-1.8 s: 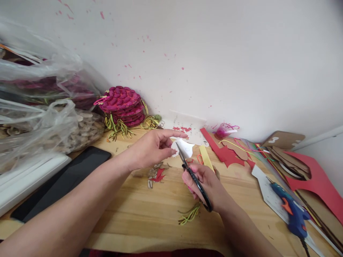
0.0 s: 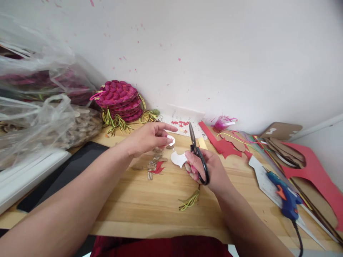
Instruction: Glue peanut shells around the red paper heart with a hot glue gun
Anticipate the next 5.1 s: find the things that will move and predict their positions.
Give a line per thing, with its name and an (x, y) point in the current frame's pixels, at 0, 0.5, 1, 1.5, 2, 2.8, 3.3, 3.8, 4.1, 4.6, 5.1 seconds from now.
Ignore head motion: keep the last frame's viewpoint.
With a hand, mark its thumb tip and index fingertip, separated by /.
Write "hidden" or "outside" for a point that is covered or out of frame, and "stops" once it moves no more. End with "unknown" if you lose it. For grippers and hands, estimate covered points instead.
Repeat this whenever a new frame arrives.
black-handled scissors: (197, 153) (201, 149) (201, 150) (202, 149) (202, 149) (193, 161) stops
small white paper piece with red flower: (171, 141) (186, 150) (187, 152) (187, 151) (186, 152) (177, 126) (176, 127) stops
left hand: (175, 143)/(178, 132) (194, 153)/(185, 147) (191, 150)/(182, 154) (190, 151)/(181, 153) (192, 155)/(182, 156) (182, 126)/(173, 132) stops
right hand: (182, 154)/(189, 162) (185, 154)/(190, 157) (186, 153)/(191, 155) (187, 152)/(191, 155) (186, 154)/(192, 155) (178, 164)/(192, 172) (177, 164)/(188, 170) (177, 163)/(191, 171) (176, 164)/(191, 172) (176, 164)/(189, 171) (178, 164)/(187, 169)

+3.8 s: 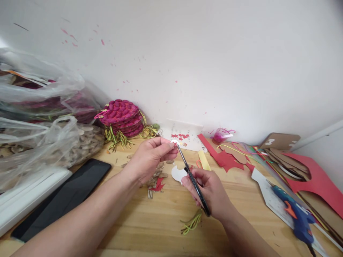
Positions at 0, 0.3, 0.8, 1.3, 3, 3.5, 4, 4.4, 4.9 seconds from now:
black-handled scissors: (191, 177) (191, 176) (191, 176) (191, 176) hidden (190, 179) (189, 181) (188, 182) (187, 183)
small white paper piece with red flower: (174, 143) (174, 143) (173, 144) (174, 144) (173, 145) (173, 147) (169, 150) (166, 153) (166, 153)
left hand: (179, 143)/(172, 147) (179, 143)/(172, 147) (180, 143)/(171, 148) (180, 144)/(171, 148) (176, 143)/(170, 146) (176, 144)/(173, 144) (173, 148)/(174, 146) (171, 150)/(173, 149) (171, 150)/(172, 150)

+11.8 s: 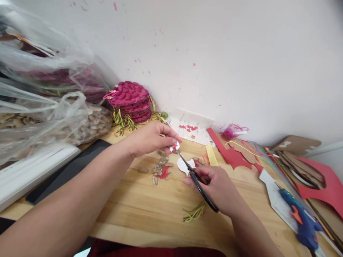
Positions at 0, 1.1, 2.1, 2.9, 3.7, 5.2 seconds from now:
black-handled scissors: (194, 176) (195, 175) (199, 170) stops
small white paper piece with red flower: (175, 147) (176, 143) (184, 135) stops
left hand: (181, 144)/(184, 146) (181, 140)/(183, 140) (184, 133)/(180, 131) stops
right hand: (183, 181)/(199, 187) (182, 179)/(198, 184) (185, 171)/(197, 180) stops

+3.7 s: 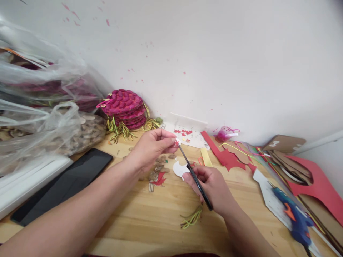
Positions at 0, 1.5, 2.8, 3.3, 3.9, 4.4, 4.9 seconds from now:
black-handled scissors: (193, 175) (193, 174) (193, 174) (193, 174) (193, 174) (199, 168) (204, 164)
small white paper piece with red flower: (177, 143) (177, 143) (178, 142) (178, 141) (178, 140) (177, 151) (188, 170)
left hand: (176, 139)/(174, 138) (178, 140)/(174, 139) (178, 140)/(176, 137) (179, 140)/(177, 141) (180, 137)/(178, 142) (179, 153)/(176, 153) (185, 175)/(184, 175)
right hand: (180, 178)/(190, 184) (180, 177)/(192, 185) (181, 174)/(192, 183) (181, 175)/(191, 181) (179, 176)/(192, 182) (185, 171)/(191, 176) unknown

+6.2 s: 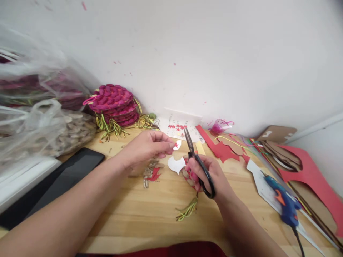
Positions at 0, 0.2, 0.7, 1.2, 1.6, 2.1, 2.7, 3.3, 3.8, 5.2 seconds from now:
black-handled scissors: (196, 160) (192, 165) (187, 169) (188, 171) (186, 170) (186, 171) (186, 170) (186, 170) (186, 170) hidden
small white paper piece with red flower: (177, 145) (171, 136) (169, 138) (168, 140) (169, 139) (169, 140) (168, 140) (169, 140) (169, 140) (173, 133)
left hand: (177, 146)/(174, 148) (172, 137)/(168, 139) (171, 138)/(166, 139) (168, 140)/(166, 141) (169, 140)/(167, 141) (172, 141)/(166, 141) (172, 141)/(166, 142) (172, 141)/(167, 142) (173, 141)/(167, 141) (173, 134)/(169, 136)
right hand: (186, 157)/(188, 170) (181, 167)/(187, 176) (175, 178)/(185, 181) (176, 179)/(185, 181) (175, 178)/(187, 180) (176, 178)/(187, 180) (175, 178)/(188, 181) stops

